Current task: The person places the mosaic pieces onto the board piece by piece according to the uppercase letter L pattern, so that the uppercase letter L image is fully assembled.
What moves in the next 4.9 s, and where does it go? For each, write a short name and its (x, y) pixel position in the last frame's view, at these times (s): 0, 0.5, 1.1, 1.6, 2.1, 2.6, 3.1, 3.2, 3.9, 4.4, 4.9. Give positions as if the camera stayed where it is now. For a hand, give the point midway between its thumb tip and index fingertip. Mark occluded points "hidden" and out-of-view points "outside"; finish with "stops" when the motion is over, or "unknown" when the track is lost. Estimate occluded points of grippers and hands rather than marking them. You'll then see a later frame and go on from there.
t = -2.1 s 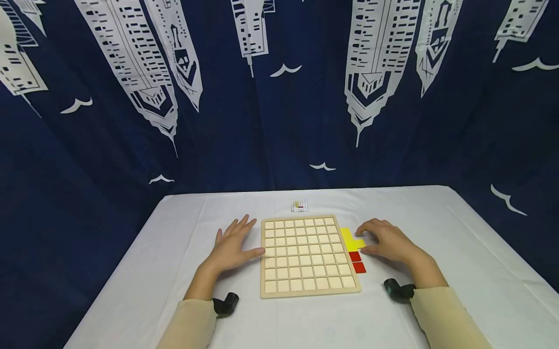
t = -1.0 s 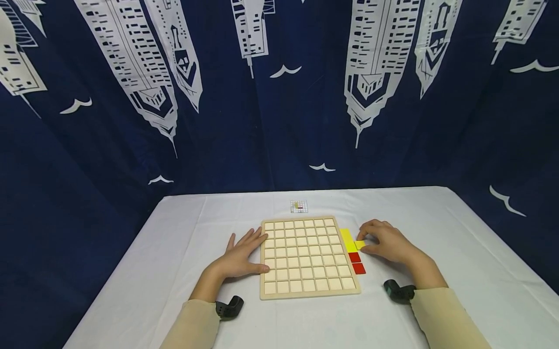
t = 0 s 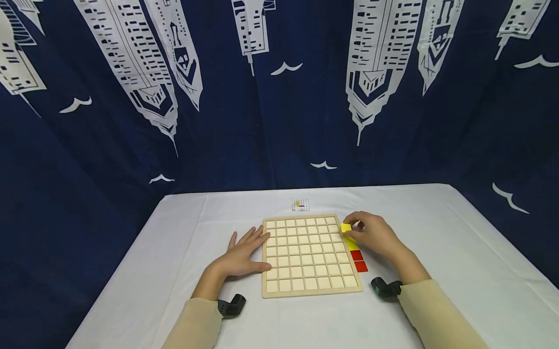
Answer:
yellow square tile: (346, 228) (331, 225) (315, 224) (303, 227) (295, 230) stops
right hand: (352, 229) (336, 226) (320, 227) (309, 228) (301, 231) (298, 231) (299, 231) (299, 230) (300, 231) (313, 221) (336, 214)

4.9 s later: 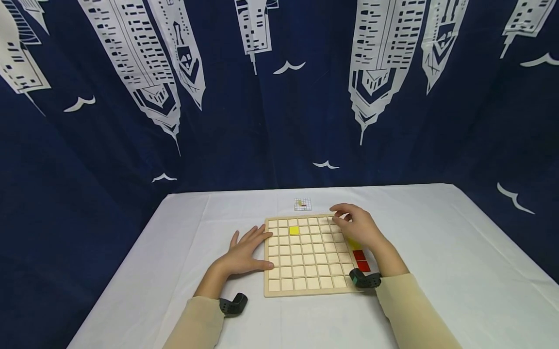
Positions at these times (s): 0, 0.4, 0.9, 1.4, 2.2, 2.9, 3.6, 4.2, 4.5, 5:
yellow square tile: (349, 231) (349, 231) (349, 231) (349, 230) (349, 229) (333, 227) (310, 232) (301, 238) stops
right hand: (338, 214) (350, 216) (354, 225) (354, 229) (355, 229) (338, 226) (315, 232) (307, 239) stops

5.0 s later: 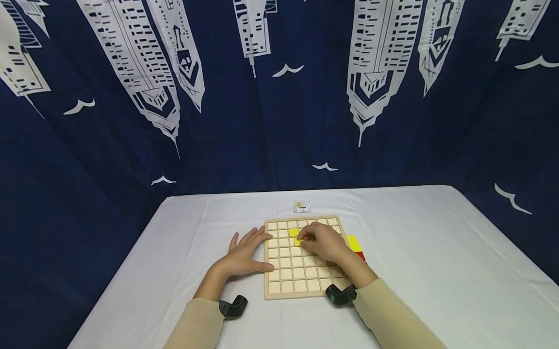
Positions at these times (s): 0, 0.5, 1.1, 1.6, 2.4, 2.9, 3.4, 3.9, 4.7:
yellow square tile: (352, 239) (352, 239) (352, 239) (352, 239) (352, 239) (352, 239) (352, 239) (352, 238) (339, 233)
right hand: (306, 242) (303, 243) (303, 242) (323, 231) (353, 230) (357, 238) (357, 240) (357, 239) (344, 234)

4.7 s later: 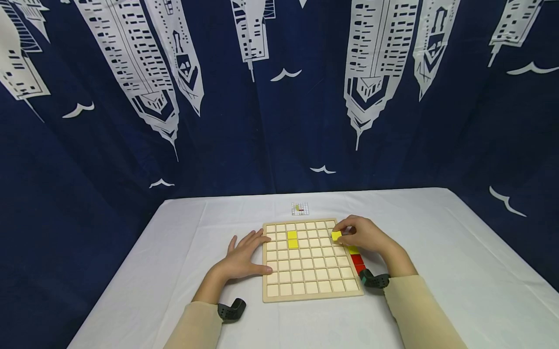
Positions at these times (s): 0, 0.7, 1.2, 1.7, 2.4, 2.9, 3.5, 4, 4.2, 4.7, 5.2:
yellow square tile: (336, 236) (320, 239) (308, 245) (300, 252) (296, 254) stops
right hand: (342, 236) (326, 240) (313, 247) (307, 252) (304, 254) (302, 252) (306, 247) (335, 232) (346, 231) (361, 243) (361, 248)

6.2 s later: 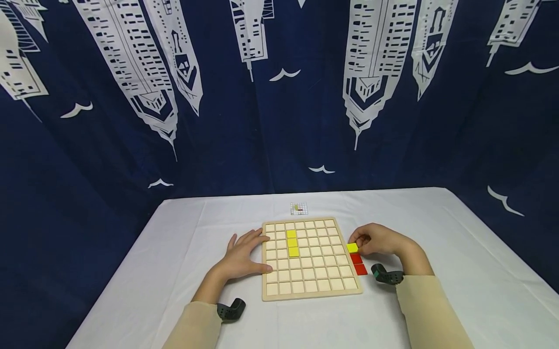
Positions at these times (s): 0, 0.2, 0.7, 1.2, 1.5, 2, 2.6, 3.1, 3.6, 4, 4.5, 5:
yellow square tile: (353, 247) (351, 246) (337, 245) (322, 249) (313, 253) (303, 259) (299, 261) stops
right hand: (362, 250) (361, 248) (348, 247) (333, 250) (323, 255) (313, 261) (308, 262) (306, 263) (305, 261) (305, 253) (318, 242) (339, 243)

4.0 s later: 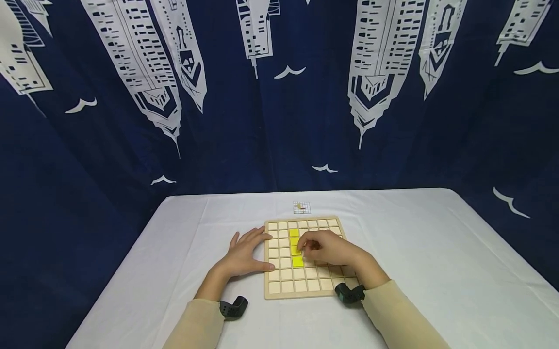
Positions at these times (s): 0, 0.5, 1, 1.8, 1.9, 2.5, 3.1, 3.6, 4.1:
red square tile: (359, 259) (359, 259) (359, 259) (359, 259) (359, 259) (358, 257) (358, 255) (347, 250) (334, 249)
right hand: (308, 253) (322, 241) (343, 242) (364, 252) (364, 255) (365, 259) (365, 257) (354, 252) (341, 250)

